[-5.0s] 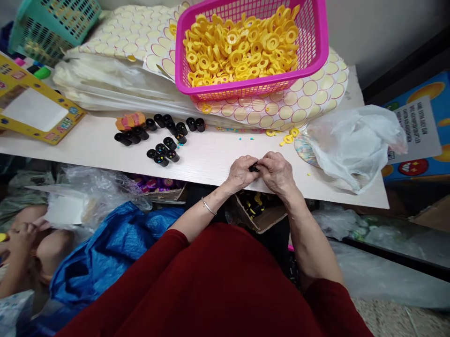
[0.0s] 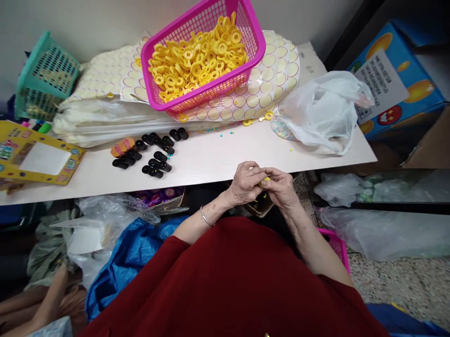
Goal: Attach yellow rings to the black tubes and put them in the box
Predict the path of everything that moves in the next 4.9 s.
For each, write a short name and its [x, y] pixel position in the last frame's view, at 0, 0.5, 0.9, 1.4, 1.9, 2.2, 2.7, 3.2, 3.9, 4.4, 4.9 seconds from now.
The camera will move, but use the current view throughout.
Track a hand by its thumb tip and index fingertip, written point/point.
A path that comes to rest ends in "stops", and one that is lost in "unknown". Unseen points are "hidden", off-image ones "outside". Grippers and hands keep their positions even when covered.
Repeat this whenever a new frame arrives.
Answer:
yellow ring: [266, 179] [258, 185] [257, 186] [253, 193] hidden hidden hidden hidden hidden hidden hidden
black tube: [183, 134] [183, 134] [183, 134] [183, 134] [186, 133] [216, 145] [229, 147] [232, 149] stops
left hand: [264, 182]/[265, 181] [259, 189]/[257, 189] [262, 189]/[257, 188] [209, 148]/[206, 143] [187, 138]/[185, 134] [217, 147]/[216, 143] [233, 151]/[229, 144] [236, 154]/[235, 146] stops
right hand: [260, 183]/[260, 171] [252, 190]/[250, 176] [250, 192]/[248, 177] [250, 197]/[246, 188] unknown

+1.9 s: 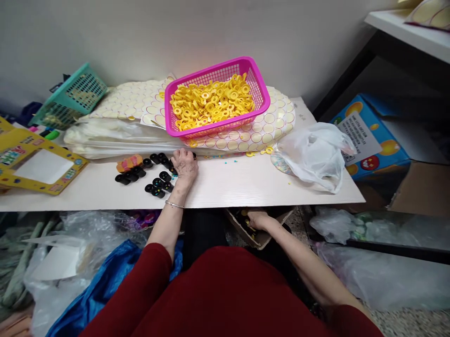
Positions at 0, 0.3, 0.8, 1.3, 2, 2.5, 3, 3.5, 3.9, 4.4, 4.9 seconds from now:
black tube: [193, 156] [221, 170] [232, 173] [235, 175] stops
left hand: [194, 161]/[193, 157] [221, 173]/[221, 168] [235, 178]/[232, 171] [239, 180]/[238, 173] [240, 181]/[238, 173] [240, 179]/[239, 174] [241, 181]/[239, 174] [241, 181]/[239, 174] [243, 181]/[241, 176] stops

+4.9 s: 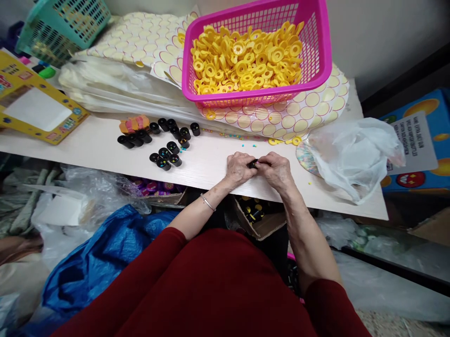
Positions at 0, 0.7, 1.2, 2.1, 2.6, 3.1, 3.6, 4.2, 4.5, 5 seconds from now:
black tube: [252, 164] [255, 164] [253, 165] [255, 167] [256, 169] [258, 173] [257, 169] [254, 170] [257, 176] [274, 218]
yellow ring: [274, 141] [273, 140] [264, 160] [258, 162] [259, 164] [258, 168] [258, 165] [265, 164] [263, 173] [279, 217]
left hand: [257, 168]/[256, 165] [258, 171]/[257, 163] [259, 169]/[257, 166] [256, 158]/[260, 161] [262, 160]/[261, 161] [266, 155]/[260, 163] [266, 155]/[257, 165] [265, 155]/[256, 165] [266, 188]/[265, 172] [281, 234]/[284, 214]
right hand: [257, 163]/[255, 163] [269, 141]/[271, 141] [260, 160]/[264, 155] [254, 161]/[255, 154] [266, 161]/[263, 167] [261, 159]/[260, 167] [260, 157]/[260, 166] [253, 159]/[259, 163] [260, 169]/[260, 173] [303, 221]/[279, 206]

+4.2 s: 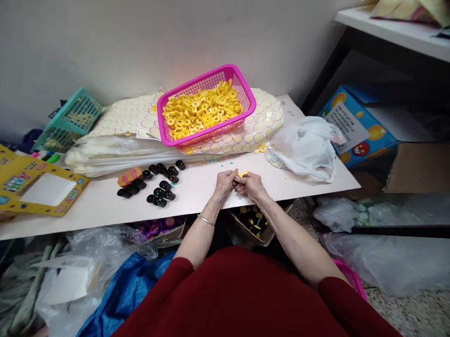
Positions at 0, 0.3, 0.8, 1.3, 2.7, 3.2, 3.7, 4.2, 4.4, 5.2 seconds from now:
black tube: [236, 183] [239, 187] [261, 217] hidden hidden hidden hidden hidden hidden hidden
yellow ring: [243, 175] [243, 183] [264, 214] [273, 228] hidden hidden hidden hidden hidden hidden
black tube: [162, 203] [162, 203] [162, 203] [162, 203] [162, 204] [205, 195] [232, 182] stops
left hand: [239, 168]/[238, 178] [249, 194]/[245, 182] [269, 228]/[269, 211] [280, 235]/[279, 228] [169, 202]/[160, 201] [210, 196]/[205, 192] [236, 186]/[232, 179] [237, 187]/[235, 180] stops
right hand: [232, 175]/[238, 176] [239, 181]/[241, 184] [281, 210]/[264, 206] [271, 231]/[264, 213] [259, 221]/[257, 221] [241, 156]/[239, 158] [243, 157]/[240, 157] [255, 175]/[254, 171] [254, 175]/[254, 171] [254, 172]/[252, 174]

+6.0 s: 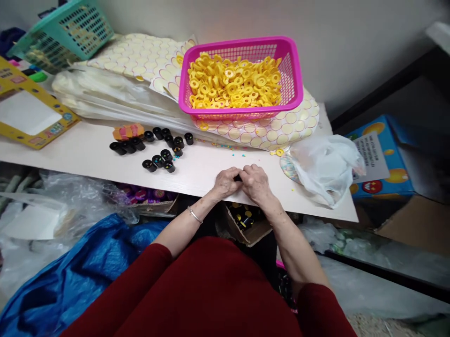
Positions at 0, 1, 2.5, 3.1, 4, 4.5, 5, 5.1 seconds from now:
black tube: [238, 177] [239, 176] [245, 181] [241, 181] [246, 186] [242, 186] stops
yellow ring: [279, 152] [279, 152] [253, 185] [245, 177] [247, 181] [243, 181] stops
left hand: [242, 181]/[244, 178] [244, 183]/[243, 175] [243, 181]/[242, 182] [242, 173]/[243, 177] [248, 175]/[249, 175] [248, 170]/[245, 176] stops
right hand: [244, 176]/[239, 177] [278, 159]/[278, 152] [247, 189]/[246, 181] [241, 180]/[242, 178] [247, 175]/[243, 173] [246, 169]/[243, 176] stops

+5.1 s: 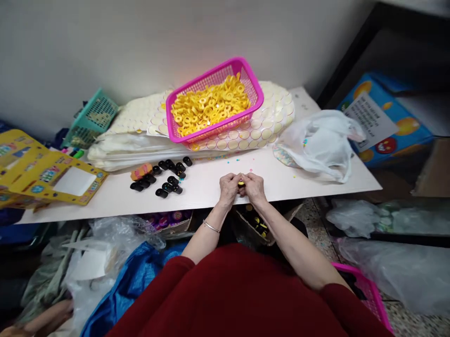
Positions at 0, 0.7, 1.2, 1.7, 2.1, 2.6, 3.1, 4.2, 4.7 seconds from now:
black tube: [242, 189] [263, 217] hidden hidden hidden hidden hidden hidden hidden
yellow ring: [241, 184] [266, 210] [297, 247] [311, 264] [282, 240] [263, 218] [271, 221] hidden hidden
black tube: [161, 193] [161, 193] [161, 193] [161, 193] [161, 193] [161, 193] [161, 193] [161, 193] [174, 194]
left hand: [243, 172]/[240, 180] [276, 221]/[269, 207] [298, 248]/[299, 238] [311, 265]/[307, 254] [283, 241]/[280, 236] [209, 180]/[209, 179] [223, 198]/[222, 193] [166, 196]/[152, 191] [181, 194]/[173, 190]
right hand: [239, 173]/[241, 180] [288, 214]/[273, 203] [297, 255]/[291, 232] [305, 271]/[299, 243] [274, 248]/[271, 226] [258, 218]/[257, 209] [264, 226]/[261, 208] [265, 222]/[262, 219] [249, 170]/[248, 170]

